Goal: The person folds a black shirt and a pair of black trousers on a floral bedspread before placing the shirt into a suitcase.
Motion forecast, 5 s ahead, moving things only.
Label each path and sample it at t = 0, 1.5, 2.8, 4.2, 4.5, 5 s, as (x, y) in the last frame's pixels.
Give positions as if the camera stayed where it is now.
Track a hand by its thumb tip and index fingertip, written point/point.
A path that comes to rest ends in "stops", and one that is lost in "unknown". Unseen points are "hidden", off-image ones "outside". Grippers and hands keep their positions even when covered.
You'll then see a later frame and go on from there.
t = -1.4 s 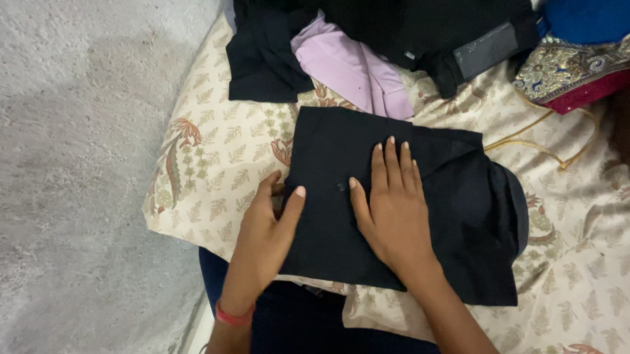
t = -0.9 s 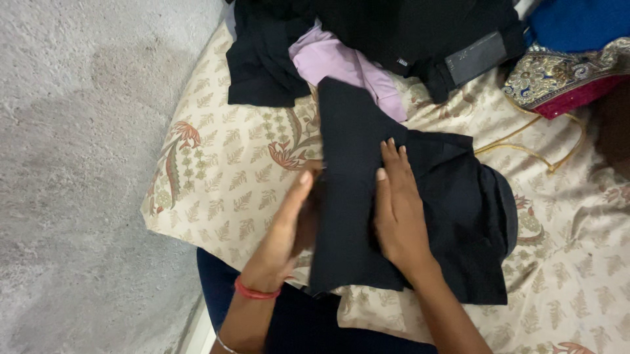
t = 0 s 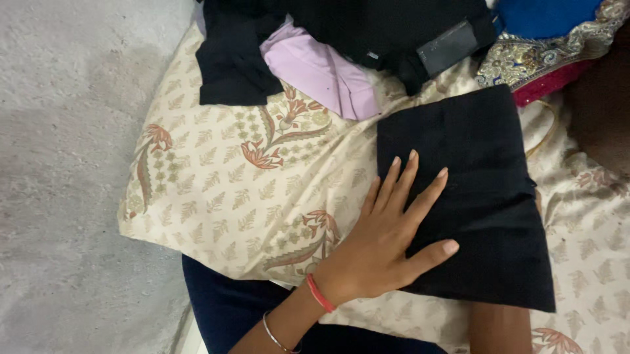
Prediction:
black button-up shirt: (461, 197) (440, 203) (433, 197) (384, 175) (382, 172) (380, 168)
left hand: (456, 251)/(443, 172) (422, 230)/(386, 169) (362, 204)/(385, 152) (310, 109)/(298, 130) (299, 101)/(296, 119) (303, 111)/(298, 125)
right hand: (513, 175)/(479, 159) (445, 189)/(454, 150) (502, 188)/(470, 175) (460, 121)/(463, 153) (457, 124)/(456, 151) (461, 122)/(459, 147)

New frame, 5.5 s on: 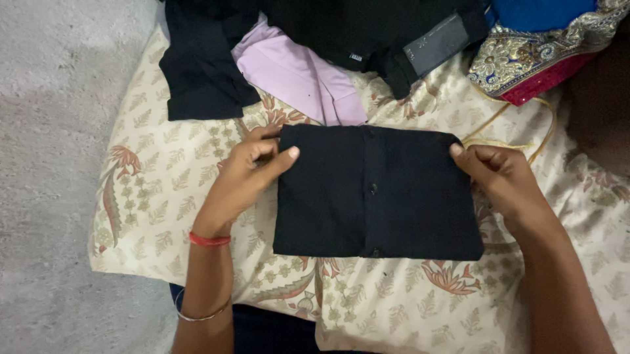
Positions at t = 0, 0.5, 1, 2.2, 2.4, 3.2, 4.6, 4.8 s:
black button-up shirt: (375, 192) (375, 189) (370, 193) (374, 199) (379, 198) (389, 198) outside hidden
left hand: (293, 150)/(270, 174) (315, 157)/(307, 103) (284, 162)/(274, 121) (325, 179)/(281, 139) (307, 174)/(274, 145) (322, 181)/(314, 144) outside unknown
right hand: (457, 150)/(451, 173) (439, 146)/(458, 111) (395, 172)/(418, 122) (415, 172)/(457, 128) (429, 166)/(474, 127) (457, 161)/(437, 157) outside outside

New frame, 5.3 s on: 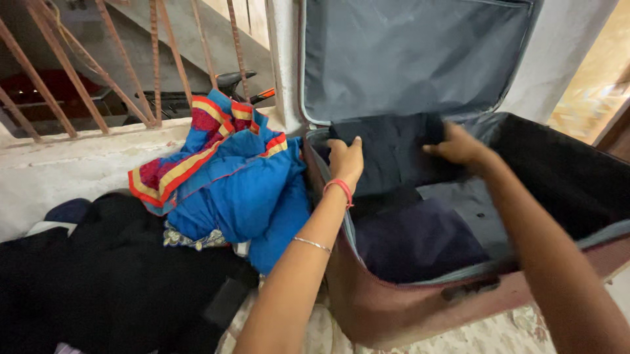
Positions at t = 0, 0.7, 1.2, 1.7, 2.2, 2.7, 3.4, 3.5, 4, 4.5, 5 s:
black button-up shirt: (394, 152) (373, 167) (361, 163) (337, 209) stops
black trousers: (123, 285) (123, 285) (123, 285) (123, 285) (123, 285) (123, 285) (117, 275) (115, 277) (118, 284) (134, 290) (132, 305)
left hand: (360, 137)/(337, 141) (378, 208)/(369, 164) (379, 185)/(372, 156) (322, 273)/(305, 219) outside/(161, 353) outside outside outside outside/(89, 349) outside outside
right hand: (424, 148)/(428, 129) (390, 190)/(371, 179) (379, 190)/(371, 163) (331, 253)/(313, 216) outside/(190, 343) outside/(188, 330) (203, 353)/(204, 337) outside/(205, 341) (229, 346)/(225, 349) (270, 348)/(266, 352) outside

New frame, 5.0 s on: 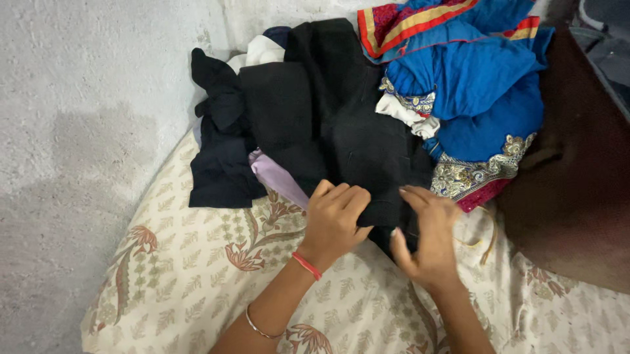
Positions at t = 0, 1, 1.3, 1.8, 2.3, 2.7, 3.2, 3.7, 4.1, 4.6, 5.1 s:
black trousers: (349, 138) (372, 158) (365, 163) (327, 151) (317, 161) (320, 163) (331, 196) (325, 209) (390, 206) (375, 215) (375, 213)
left hand: (376, 213)/(365, 202) (283, 156)/(294, 156) (268, 154)/(259, 149) (286, 152)/(239, 124) (413, 270)/(408, 207) (394, 253)/(390, 231) (369, 302)/(342, 293) (333, 296)/(320, 296) (437, 320)/(427, 308) (438, 322)/(429, 308) (434, 325)/(427, 317)
right hand: (397, 232)/(409, 193) (502, 226)/(489, 211) (489, 222)/(471, 209) (446, 226)/(434, 210) (454, 206)/(430, 193) (417, 213)/(430, 215) (426, 229)/(426, 244) (425, 203)/(421, 209) (533, 209)/(552, 183) (478, 231)/(532, 204) (468, 286)/(495, 264)

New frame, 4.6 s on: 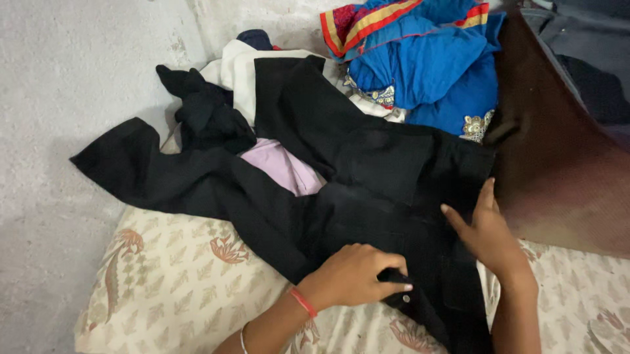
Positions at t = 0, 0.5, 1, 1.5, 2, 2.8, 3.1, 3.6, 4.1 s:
black trousers: (349, 202) (349, 200) (373, 246) (360, 245) (345, 249) (353, 258) (356, 251) (358, 266) (368, 255)
left hand: (406, 292)/(400, 281) (401, 294)/(396, 289) outside (214, 258)/(188, 245) (149, 258)/(132, 255) (130, 308)/outside (335, 287)/(302, 239) (371, 211)/(358, 178) (361, 201)/(346, 176)
right hand: (445, 209)/(494, 180) (439, 260)/(465, 239) (492, 311)/(534, 279) (373, 310)/(384, 266) (369, 311)/(375, 274) (362, 309)/(374, 274) (360, 307)/(372, 271) (363, 316)/(371, 271) (443, 168)/(456, 146)

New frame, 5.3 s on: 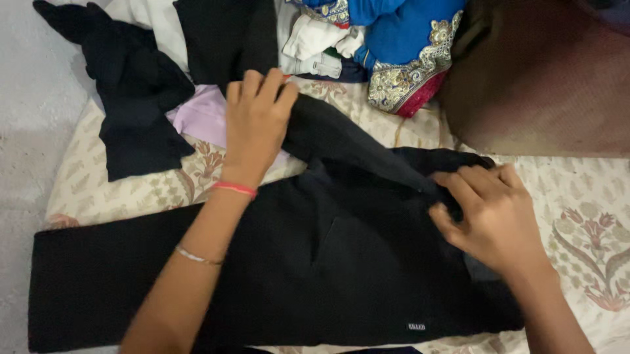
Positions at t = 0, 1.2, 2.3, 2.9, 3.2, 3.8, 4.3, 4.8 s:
black trousers: (315, 226) (307, 265) (325, 233) (342, 203) (347, 212) (358, 206) (341, 235) (339, 234)
left hand: (284, 104)/(292, 80) (256, 339)/(272, 306) (329, 335)/(322, 284) (262, 65)/(256, 39) (309, 166)/(297, 165) (372, 166)/(348, 174) (295, 210)/(298, 228) (308, 223)/(316, 218)
right hand: (437, 204)/(438, 179) (482, 344)/(464, 280) (532, 304)/(529, 258) (559, 133)/outside (491, 158)/(547, 133) (547, 157)/(533, 166) (503, 189)/(481, 206) (489, 201)/(469, 215)

